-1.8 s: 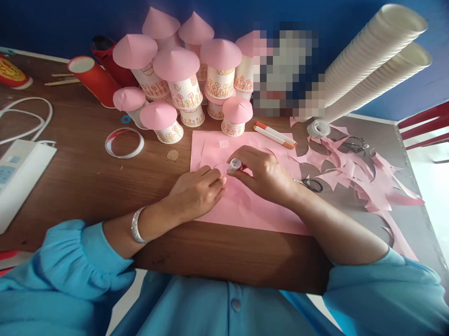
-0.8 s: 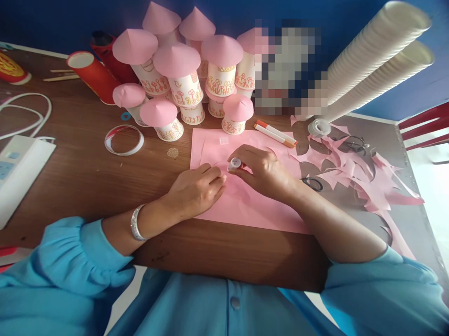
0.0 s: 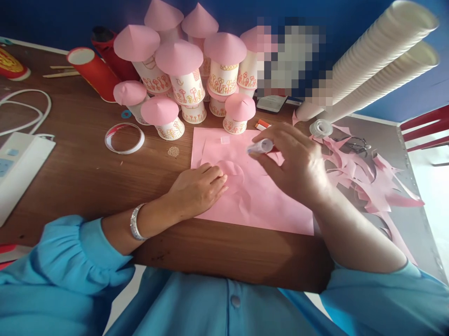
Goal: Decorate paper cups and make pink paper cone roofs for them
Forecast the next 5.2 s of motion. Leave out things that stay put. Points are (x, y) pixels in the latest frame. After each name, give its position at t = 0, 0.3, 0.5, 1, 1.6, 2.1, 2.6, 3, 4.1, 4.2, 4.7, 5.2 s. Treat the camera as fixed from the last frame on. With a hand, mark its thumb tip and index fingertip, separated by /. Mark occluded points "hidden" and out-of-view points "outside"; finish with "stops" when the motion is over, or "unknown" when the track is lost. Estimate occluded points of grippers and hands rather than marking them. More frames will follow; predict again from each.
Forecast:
white glue stick: (260, 147) (233, 167) (238, 164) (234, 169) (259, 154) (244, 165) (235, 161) (248, 159) (277, 160) (273, 166) (258, 168) (253, 166)
round pink paper roof piece: (231, 175) (230, 176) (230, 176) (231, 178) (231, 177) (231, 179) (232, 178) (233, 179) (246, 192) stops
left hand: (223, 183)/(222, 185) (223, 183)/(222, 181) (223, 182)/(222, 181) (224, 183)/(220, 182) (225, 184)/(222, 183) (226, 183)/(220, 182) (226, 183)/(221, 181) (227, 184)/(220, 182) (239, 176)/(241, 162) (257, 182)/(261, 158) (262, 176)/(262, 162) (259, 172)/(254, 160)
right hand: (255, 150)/(250, 148) (231, 167)/(231, 171) (238, 166)/(238, 167) (232, 171)/(232, 174) (254, 157)/(253, 158) (245, 167)/(245, 168) (234, 164)/(233, 166) (244, 163)/(244, 164) (291, 149)/(270, 154) (288, 153)/(265, 162) (274, 177)/(260, 170) (271, 174)/(263, 168)

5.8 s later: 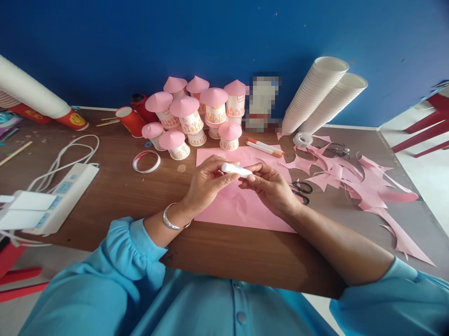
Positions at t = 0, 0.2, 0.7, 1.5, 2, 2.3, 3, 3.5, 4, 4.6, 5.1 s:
white glue stick: (237, 170) (238, 171) (255, 154) (245, 165) (242, 170) (290, 135) (284, 150) stops
clear glue stick cap: hidden hidden hidden (234, 164) (234, 169) (278, 133) (276, 145) stops
round pink paper roof piece: (229, 188) (229, 188) (229, 188) (229, 188) (229, 188) (229, 188) (230, 181) (235, 173) (240, 178) (239, 180) (239, 185)
left hand: (240, 174)/(239, 166) (242, 176)/(240, 169) (216, 162)/(219, 152) (233, 169)/(227, 163) (235, 175)/(233, 169) (230, 166)/(228, 142) (225, 182)/(222, 171) (231, 169)/(222, 170) (234, 170)/(226, 173) (234, 170)/(225, 177) (238, 176)/(228, 181)
right hand: (248, 176)/(246, 172) (248, 177)/(245, 173) (265, 158)/(263, 160) (249, 168)/(249, 165) (246, 170)/(244, 172) (293, 141)/(289, 138) (246, 183)/(246, 182) (238, 184)/(241, 173) (248, 172)/(251, 175) (248, 173)/(251, 178) (243, 176)/(250, 184)

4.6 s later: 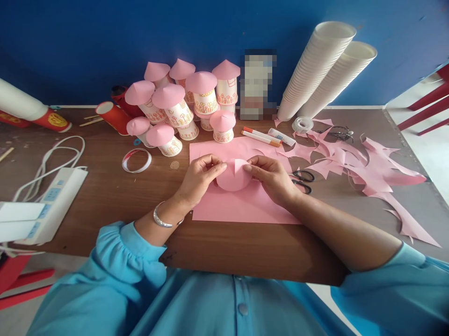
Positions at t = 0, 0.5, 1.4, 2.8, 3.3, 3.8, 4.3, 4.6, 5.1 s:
round pink paper roof piece: (234, 175) (234, 180) stops
left hand: (228, 163)/(219, 172) (233, 170)/(223, 176) (237, 176)/(228, 182) (232, 165)/(227, 180) (232, 174)/(226, 181) (236, 176)/(228, 183) (235, 175)/(227, 183) (239, 177)/(229, 183) (235, 174)/(228, 181)
right hand: (244, 166)/(247, 171) (239, 170)/(247, 177) (236, 174)/(241, 182) (238, 175)/(241, 182) (237, 176)/(239, 182) (235, 180)/(239, 186) (234, 180)/(239, 187) (233, 181)/(238, 188) (235, 177)/(242, 185)

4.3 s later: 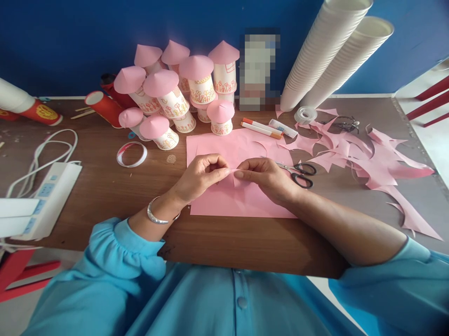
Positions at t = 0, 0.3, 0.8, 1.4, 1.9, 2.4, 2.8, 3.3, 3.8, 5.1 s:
left hand: (233, 169)/(225, 177) (238, 170)/(227, 177) (234, 167)/(226, 174) (243, 182)/(225, 185) (243, 184)/(227, 187) (242, 183)/(228, 188) (237, 177)/(218, 187) (239, 172)/(226, 182) stops

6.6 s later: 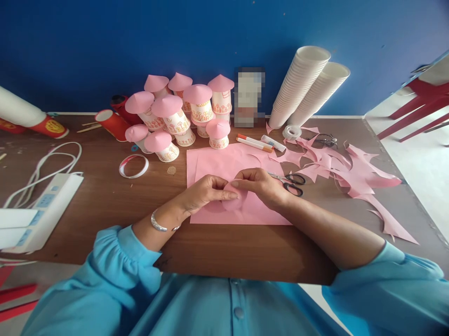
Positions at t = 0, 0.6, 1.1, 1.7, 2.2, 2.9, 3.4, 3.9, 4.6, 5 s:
round pink paper roof piece: (234, 195) (232, 184) (232, 189) (230, 185) (231, 184) (231, 185) (232, 184) (232, 181) stops
left hand: (242, 197)/(236, 199) (229, 181)/(232, 183) (234, 188)/(235, 187) (231, 185)/(235, 183) (231, 185)/(234, 184) (232, 184)/(234, 186) (232, 182)/(234, 183) (229, 178)/(230, 182) (225, 171)/(222, 180) (222, 169)/(220, 176)
right hand: (229, 183)/(236, 190) (237, 177)/(238, 184) (235, 182)/(236, 188) (236, 185)/(231, 188) (234, 184)/(229, 189) (236, 182)/(234, 187) (237, 179)/(233, 184) stops

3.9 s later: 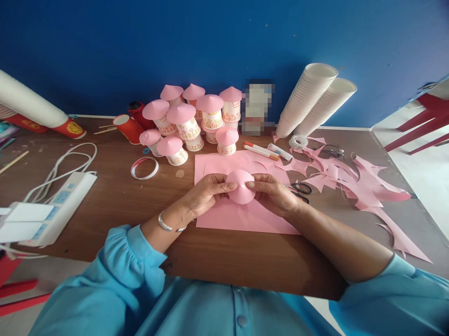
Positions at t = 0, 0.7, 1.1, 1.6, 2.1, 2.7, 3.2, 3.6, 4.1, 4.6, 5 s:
round pink paper roof piece: (241, 187) (241, 185) (240, 184) (239, 183) (240, 179) (237, 184) (237, 185) (237, 185) (240, 181) (243, 177) (243, 177)
left hand: (238, 184)/(238, 187) (234, 177)/(230, 185) (231, 175)/(228, 182) (235, 177)/(233, 182) (236, 178)/(235, 182) (240, 184)/(243, 183) (240, 186)/(242, 185) (241, 187)/(244, 184) (239, 183)/(240, 186) (234, 187)/(239, 184) (237, 185)/(236, 185)
right hand: (246, 183)/(247, 189) (247, 183)/(246, 187) (247, 182)/(248, 188) (248, 179)/(246, 187) (245, 182)/(243, 183) (244, 182)/(243, 187) (244, 183)/(242, 187) (244, 182)/(242, 188) (248, 178)/(246, 184) (251, 173)/(254, 181) (250, 174)/(252, 182)

